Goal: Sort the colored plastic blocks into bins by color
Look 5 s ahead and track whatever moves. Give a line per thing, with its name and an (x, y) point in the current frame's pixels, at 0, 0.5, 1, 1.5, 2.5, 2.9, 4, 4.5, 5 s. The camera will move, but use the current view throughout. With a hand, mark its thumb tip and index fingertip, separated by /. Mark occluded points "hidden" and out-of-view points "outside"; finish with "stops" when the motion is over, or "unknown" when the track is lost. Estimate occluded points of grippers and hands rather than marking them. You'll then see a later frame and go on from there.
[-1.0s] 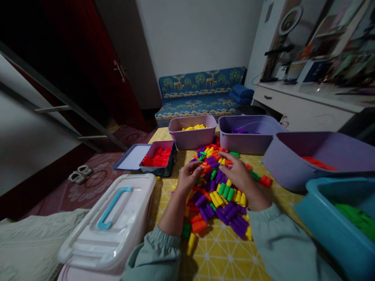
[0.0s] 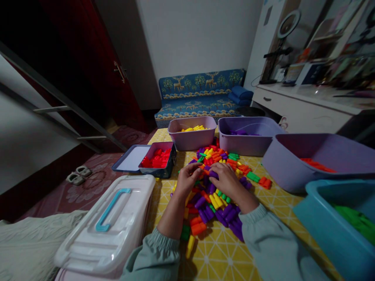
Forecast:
purple block: (214, 175) (214, 172) (212, 173) (212, 173) (215, 170) (214, 170) (216, 173) (217, 169) (214, 164)
right hand: (212, 177)/(208, 173) (213, 174)/(207, 168) (204, 172)/(201, 169) (207, 173)/(203, 169) (210, 169)/(207, 167) (210, 169)/(206, 168) (214, 175)/(209, 168) (211, 167)/(209, 162) (211, 168)/(212, 158)

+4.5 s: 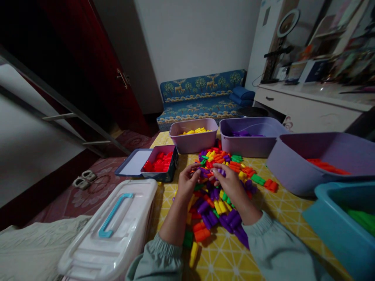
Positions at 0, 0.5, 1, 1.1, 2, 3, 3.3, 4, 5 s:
purple block: (220, 172) (216, 168) (229, 162) (231, 163) (231, 165) (224, 168) (225, 167) (215, 171) (225, 160)
purple block: (203, 172) (201, 170) (197, 168) (197, 167) hidden hidden hidden hidden hidden
left hand: (203, 170)/(201, 166) (204, 172)/(200, 165) (201, 170)/(197, 160) (198, 169)/(194, 160) (210, 184)/(213, 180) (209, 185)/(213, 180) (211, 186)/(213, 182) (202, 171)/(200, 170) (204, 173)/(205, 172)
right hand: (213, 170)/(211, 165) (213, 172)/(214, 161) (223, 163)/(224, 161) (224, 161)/(225, 162) (222, 162)/(222, 163) (215, 169)/(219, 164) (217, 169)/(218, 165) (210, 173)/(209, 163) (221, 162)/(223, 160)

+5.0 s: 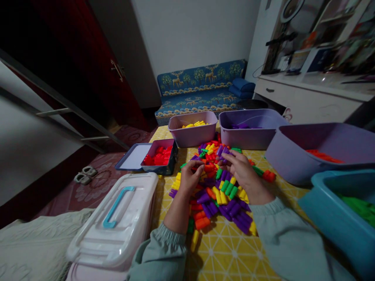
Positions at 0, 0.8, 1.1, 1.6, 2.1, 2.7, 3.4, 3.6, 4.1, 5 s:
purple block: (225, 152) (243, 124) hidden hidden hidden hidden hidden hidden hidden hidden
orange block: hidden hidden hidden hidden (214, 161) (238, 142) hidden hidden hidden hidden
right hand: (221, 153)/(223, 152) (242, 118)/(246, 115) (235, 124)/(247, 111) (235, 159)/(232, 151) (216, 161)/(216, 158) (235, 149)/(236, 143) (302, 133)/(294, 133) (255, 145)/(252, 143) unknown

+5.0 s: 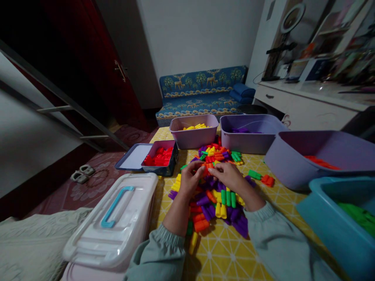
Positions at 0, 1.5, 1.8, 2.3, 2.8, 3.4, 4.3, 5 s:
purple block: hidden hidden (197, 165) (198, 160) (210, 167) hidden hidden hidden
left hand: (205, 167)/(205, 164) (206, 169)/(208, 166) (193, 160)/(194, 160) (200, 162)/(196, 156) (208, 167)/(207, 163) (207, 168)/(206, 165) (206, 169)/(207, 166) (208, 170)/(209, 169)
right hand: (210, 168)/(216, 178) (214, 169)/(212, 168) (214, 169)/(212, 168) (212, 167)/(211, 166) (209, 170)/(210, 168) (231, 137)/(231, 138) (221, 167)/(217, 164) (225, 161)/(222, 160)

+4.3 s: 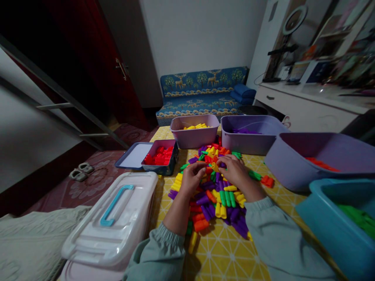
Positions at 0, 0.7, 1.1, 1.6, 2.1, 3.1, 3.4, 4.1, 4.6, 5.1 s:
yellow blocks: (178, 182) (178, 182) (181, 177) (181, 177) (199, 126) hidden hidden hidden hidden hidden
left hand: (206, 169)/(207, 166) (208, 169)/(209, 169) (183, 179)/(187, 172) (182, 181)/(183, 176) (198, 128)/(200, 128) (202, 171)/(201, 163) (205, 167)/(205, 167) (206, 164)/(201, 160) (201, 162)/(195, 158) (197, 160)/(198, 160)
right hand: (221, 168)/(217, 164) (226, 161)/(222, 160) (224, 161)/(222, 161) (222, 165)/(220, 166) (221, 165)/(219, 163) (214, 169)/(211, 164) (208, 170)/(204, 162) (207, 167)/(206, 163) (205, 173)/(206, 166) (202, 158)/(199, 153)

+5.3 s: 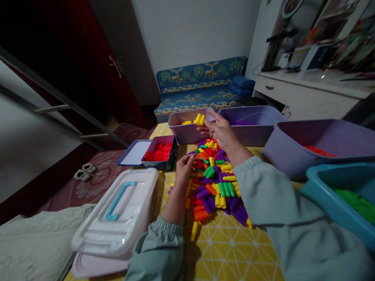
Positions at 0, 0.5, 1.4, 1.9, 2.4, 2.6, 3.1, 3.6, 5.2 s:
yellow block: hidden hidden (208, 161) (212, 162) (226, 167) (219, 168) hidden hidden hidden
left hand: (197, 154)/(198, 156) (203, 162)/(203, 157) (202, 156)/(198, 151) (210, 166)/(209, 156) (207, 195)/(206, 168) (214, 187)/(215, 164) (195, 167)/(190, 156) (193, 163)/(194, 157) (166, 177)/(167, 178)
right hand: (202, 122)/(203, 116) (218, 162)/(213, 154) (209, 162)/(209, 159) (215, 162)/(213, 157) (227, 180)/(223, 165) (216, 177)/(210, 164) (226, 159)/(234, 149) (216, 159)/(217, 155) (217, 161)/(217, 158)

